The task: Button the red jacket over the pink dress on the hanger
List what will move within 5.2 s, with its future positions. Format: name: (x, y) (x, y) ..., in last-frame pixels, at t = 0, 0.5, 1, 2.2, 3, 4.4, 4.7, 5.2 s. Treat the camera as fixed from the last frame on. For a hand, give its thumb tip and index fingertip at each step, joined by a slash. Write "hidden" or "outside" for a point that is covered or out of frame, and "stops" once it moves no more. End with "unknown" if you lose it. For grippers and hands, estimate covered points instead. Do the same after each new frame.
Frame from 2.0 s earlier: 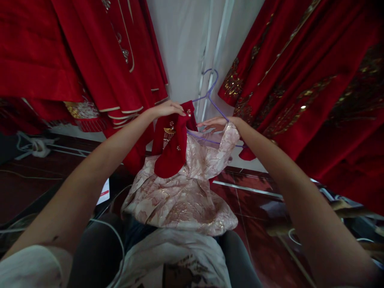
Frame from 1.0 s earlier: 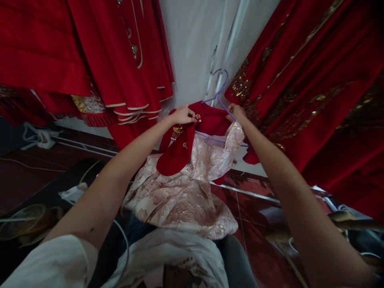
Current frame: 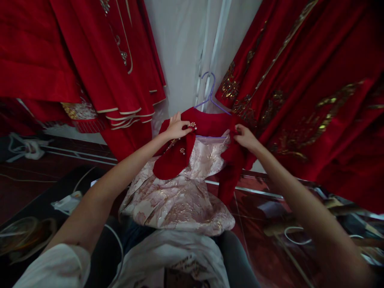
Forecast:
red jacket with gold clasps: (198, 134) (197, 137) (199, 140) (200, 142) (199, 144) (202, 146) (201, 146) (199, 148)
left hand: (192, 129)/(189, 128) (190, 138)/(191, 139) (196, 143)/(192, 142) (197, 139)/(196, 139) (196, 140)/(195, 142) (202, 139)/(217, 154) (200, 161)/(201, 157) (184, 146)/(185, 145)
right hand: (232, 137)/(232, 131) (209, 143)/(211, 131) (201, 146)/(202, 135) (201, 136)/(197, 129) (200, 138)/(196, 131) (236, 145)/(232, 142) (222, 150)/(220, 149) (203, 151)/(202, 149)

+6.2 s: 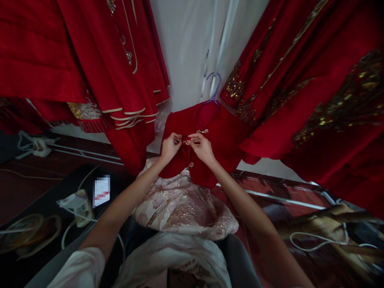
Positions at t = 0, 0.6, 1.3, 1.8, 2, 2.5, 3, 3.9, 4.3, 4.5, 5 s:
left hand: (181, 141)/(180, 139) (182, 139)/(180, 137) (180, 152)/(179, 147) (188, 154)/(186, 148) (187, 154)/(186, 148) (183, 155)/(187, 152) (186, 154)/(185, 151) stops
right hand: (189, 142)/(189, 137) (185, 137)/(184, 134) (190, 151)/(189, 148) (198, 159)/(201, 158) (196, 155)/(200, 155) (183, 152)/(181, 147) (186, 152)/(185, 148) (188, 153)/(187, 147) stops

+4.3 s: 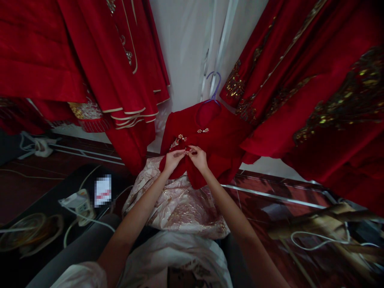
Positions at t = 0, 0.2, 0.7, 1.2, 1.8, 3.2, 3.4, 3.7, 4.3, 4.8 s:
left hand: (185, 154)/(185, 151) (185, 155)/(185, 152) (187, 153)/(187, 152) (183, 151)/(184, 150) (188, 156)/(187, 154) (184, 141)/(184, 142) (185, 139)/(185, 140) (186, 137)/(187, 140) (206, 132)/(205, 131) (206, 133)/(205, 131)
right hand: (188, 152)/(188, 146) (189, 152)/(188, 146) (191, 152)/(187, 145) (196, 151)/(193, 149) (194, 160)/(193, 155) (195, 157)/(197, 153) (195, 157)/(198, 152) (195, 158)/(198, 152) (203, 159)/(205, 156) (202, 161)/(202, 158)

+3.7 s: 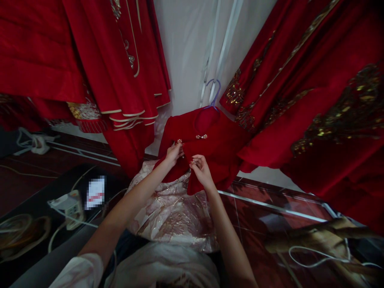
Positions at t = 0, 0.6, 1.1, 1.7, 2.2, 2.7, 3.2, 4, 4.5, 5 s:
red jacket with gold clasps: (200, 148) (203, 149) (202, 149) (201, 149) (198, 151) (204, 129) (161, 155) stops
pink brocade dress: (176, 211) (176, 211) (176, 211) (176, 211) (176, 211) (183, 191) (185, 192) (183, 193) stops
purple hanger: (212, 106) (212, 106) (212, 106) (212, 106) (212, 106) (212, 110) (211, 112) stops
left hand: (184, 142)/(184, 145) (204, 138)/(203, 137) (204, 139)/(203, 137) (204, 137)/(204, 137) (195, 133)/(192, 133) (184, 123)/(182, 123) (181, 123)/(179, 122) (203, 145)/(200, 146) (201, 154)/(200, 155) (205, 156)/(202, 157)
right hand: (191, 164)/(195, 158) (199, 166)/(201, 163) (198, 167)/(198, 164) (192, 169)/(193, 166) (192, 123)/(213, 124) (237, 125)/(243, 130) (241, 130)/(241, 135) (238, 140)/(237, 141) unknown

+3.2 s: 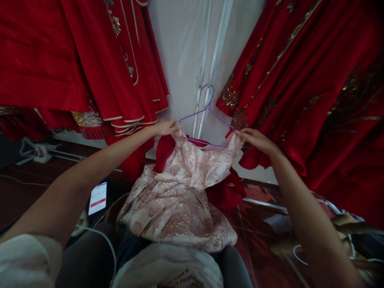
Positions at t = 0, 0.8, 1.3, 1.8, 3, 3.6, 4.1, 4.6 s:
red jacket with gold clasps: (225, 189) (225, 189) (225, 189) (225, 189) (225, 189) (225, 189) (165, 157) (155, 147)
left hand: (179, 126)/(177, 126) (201, 147)/(199, 148) (200, 155)/(198, 157) (203, 157)/(201, 158) (164, 132)/(166, 136) (177, 124)/(178, 129) (177, 147)/(173, 149) (169, 123)/(171, 127)
right hand: (236, 131)/(237, 135) (233, 141)/(233, 141) unknown

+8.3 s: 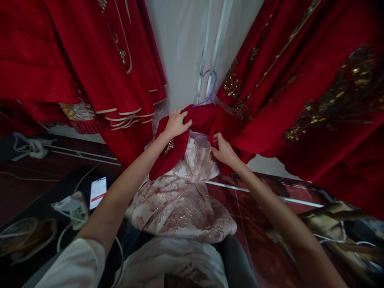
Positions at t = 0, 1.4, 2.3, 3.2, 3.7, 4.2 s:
red jacket with gold clasps: (195, 130) (196, 132) (199, 133) (200, 134) (200, 136) (200, 139)
left hand: (191, 120)/(188, 120) (196, 143)/(198, 140) (197, 140)/(198, 138) (202, 141)/(202, 141) (185, 152)/(185, 146) (199, 163)/(197, 163)
right hand: (214, 149)/(213, 141) (201, 136)/(203, 132) (203, 137)/(203, 134) (203, 139)/(202, 130) (218, 160)/(216, 153) (229, 142)/(231, 139)

